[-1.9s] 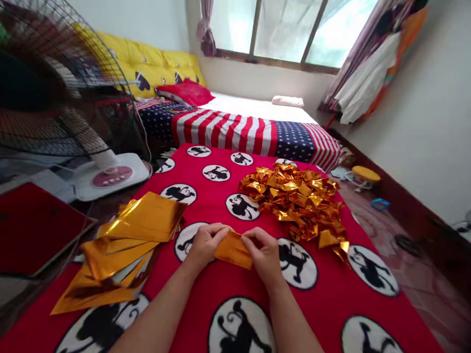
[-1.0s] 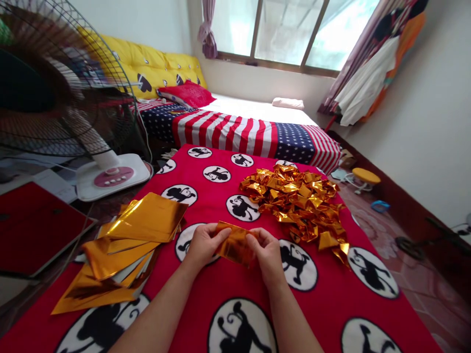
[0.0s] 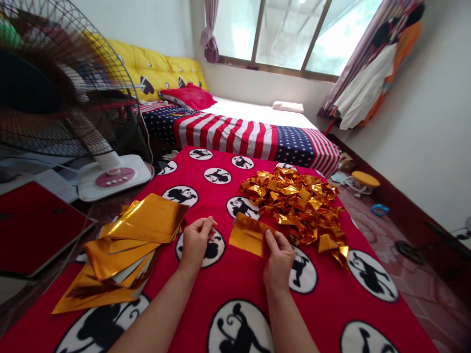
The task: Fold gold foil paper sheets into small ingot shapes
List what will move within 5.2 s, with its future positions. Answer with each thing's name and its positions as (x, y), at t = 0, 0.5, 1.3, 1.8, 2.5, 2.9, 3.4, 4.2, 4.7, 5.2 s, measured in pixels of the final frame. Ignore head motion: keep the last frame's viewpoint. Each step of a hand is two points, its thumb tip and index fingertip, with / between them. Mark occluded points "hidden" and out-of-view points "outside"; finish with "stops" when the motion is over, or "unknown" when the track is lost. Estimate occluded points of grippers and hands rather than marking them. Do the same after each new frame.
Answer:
gold foil paper sheet with grey back: (250, 235) (239, 236) (231, 222) (236, 220) (239, 221) (237, 222) (237, 225) (243, 231) stops
left hand: (214, 219)/(217, 227) (237, 238)/(235, 222) (232, 232)/(229, 228) (226, 225)/(223, 228) (229, 229)/(227, 233) (223, 224)/(223, 232) (219, 221)/(224, 220) (227, 230)/(226, 220) (226, 228)/(225, 221) (226, 228)/(226, 214)
right hand: (266, 232)/(266, 234) (247, 238)/(247, 234) (240, 238)/(240, 237) (253, 233)/(252, 229) (253, 233)/(253, 237) (255, 234)/(252, 238) (259, 230)/(252, 235) (260, 235)/(256, 234) (259, 232)/(254, 234) (252, 234)/(250, 231)

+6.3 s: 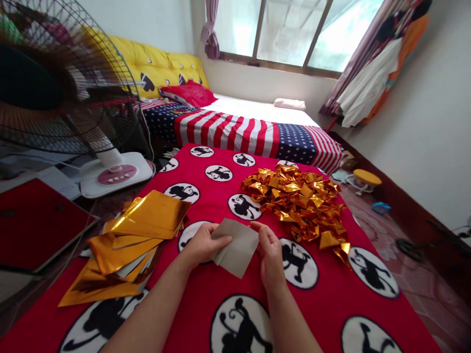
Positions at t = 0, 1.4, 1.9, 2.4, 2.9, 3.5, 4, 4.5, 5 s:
gold foil paper sheet with grey back: (235, 246) (238, 243) (238, 237) (238, 233) stops
left hand: (234, 239)/(234, 239) (219, 243)/(235, 245) (221, 258)/(236, 249) (230, 247)/(234, 252) (228, 237)/(231, 242) (225, 234)/(227, 239) stops
right hand: (261, 228)/(253, 225) (263, 259)/(245, 242) (254, 252)/(248, 249) (250, 249)/(247, 248) (252, 242)/(255, 246) (253, 240)/(255, 246) stops

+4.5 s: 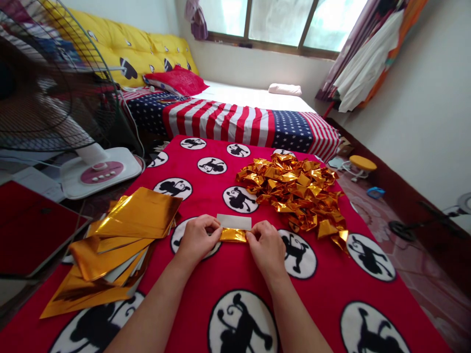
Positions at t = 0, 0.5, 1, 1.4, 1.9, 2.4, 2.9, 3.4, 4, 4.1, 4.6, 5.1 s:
left hand: (219, 228)/(220, 234) (218, 230)/(220, 235) (219, 229)/(220, 235) (219, 228)/(215, 232) (218, 229)/(215, 224) (218, 229)/(213, 230) (217, 228)/(216, 231) (216, 226)/(215, 228) (226, 231)/(220, 230) (228, 230)/(221, 227) (238, 232)/(236, 226) (239, 232)/(237, 228)
right hand: (253, 232)/(254, 239) (253, 232)/(253, 238) (254, 232)/(255, 240) (254, 233)/(255, 240) (254, 233)/(255, 233) (253, 232)/(255, 230) (253, 233)/(253, 229) (252, 231)/(253, 228) (246, 231)/(253, 219) (247, 230)/(255, 218) (248, 230)/(261, 219) (246, 231)/(257, 219)

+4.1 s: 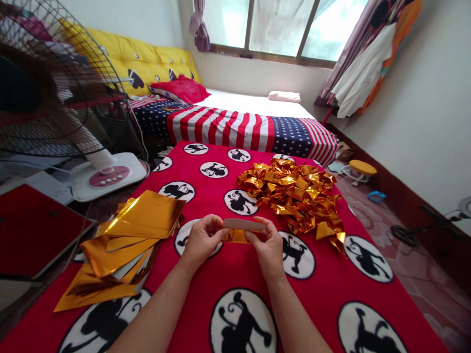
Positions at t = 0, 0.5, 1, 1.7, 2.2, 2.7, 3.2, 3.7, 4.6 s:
left hand: (229, 230)/(223, 228) (239, 232)/(236, 227) (239, 233)/(237, 229) (235, 226)/(236, 229) (233, 225)/(235, 229) (230, 222)/(233, 227) (230, 222)/(232, 227) (228, 225)/(224, 237) (225, 222)/(223, 237)
right hand: (247, 231)/(255, 220) (248, 230)/(260, 220) (246, 231)/(256, 220) (250, 228)/(252, 239) (249, 228)/(251, 239) (252, 227)/(253, 236) (253, 227)/(252, 236) (251, 228)/(251, 239) (250, 229)/(249, 240)

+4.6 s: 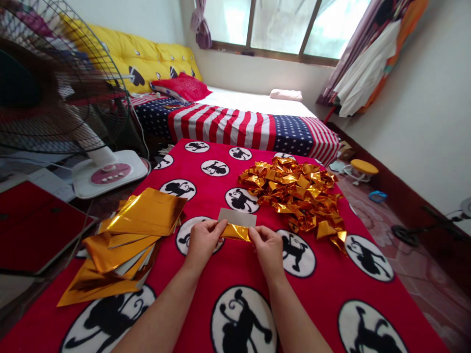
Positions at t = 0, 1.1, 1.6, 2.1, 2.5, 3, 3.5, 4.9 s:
gold foil paper sheet with grey back: (237, 225) (236, 228) (238, 229) (244, 231) (229, 226) (232, 230) (225, 226) (237, 231)
left hand: (227, 220)/(224, 235) (227, 228)/(230, 230) (233, 233)/(232, 231) (225, 227)/(228, 234) (231, 231)/(232, 230) (220, 227)/(222, 228) (268, 235)/(266, 212) (229, 219)/(227, 205)
right hand: (251, 227)/(250, 238) (251, 233)/(252, 235) (256, 229)/(257, 227) (210, 226)/(227, 205) (218, 245)/(234, 217) (229, 254)/(240, 222) (233, 249)/(233, 226) (230, 267)/(245, 233)

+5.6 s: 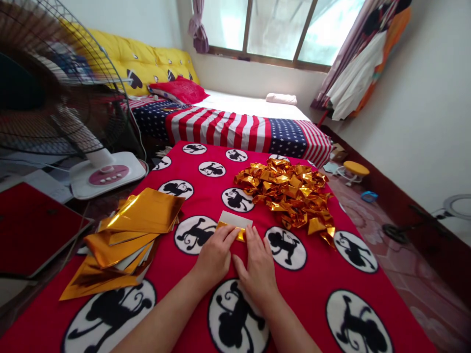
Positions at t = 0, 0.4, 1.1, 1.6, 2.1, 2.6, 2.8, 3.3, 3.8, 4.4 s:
gold foil paper sheet with grey back: (235, 226) (231, 224) (223, 229) stops
left hand: (225, 249)/(242, 231) (225, 233)/(236, 234) (217, 241)/(225, 246) (218, 246)/(222, 248) (219, 242)/(222, 245) (219, 239)/(219, 242) stops
right hand: (241, 255)/(246, 228) (251, 255)/(247, 230) (242, 248)/(232, 241) (234, 250)/(227, 250) (235, 253)/(226, 252) (233, 252)/(227, 256) (232, 254)/(228, 261) (232, 254)/(229, 261) (232, 253)/(229, 261) (232, 255)/(222, 250)

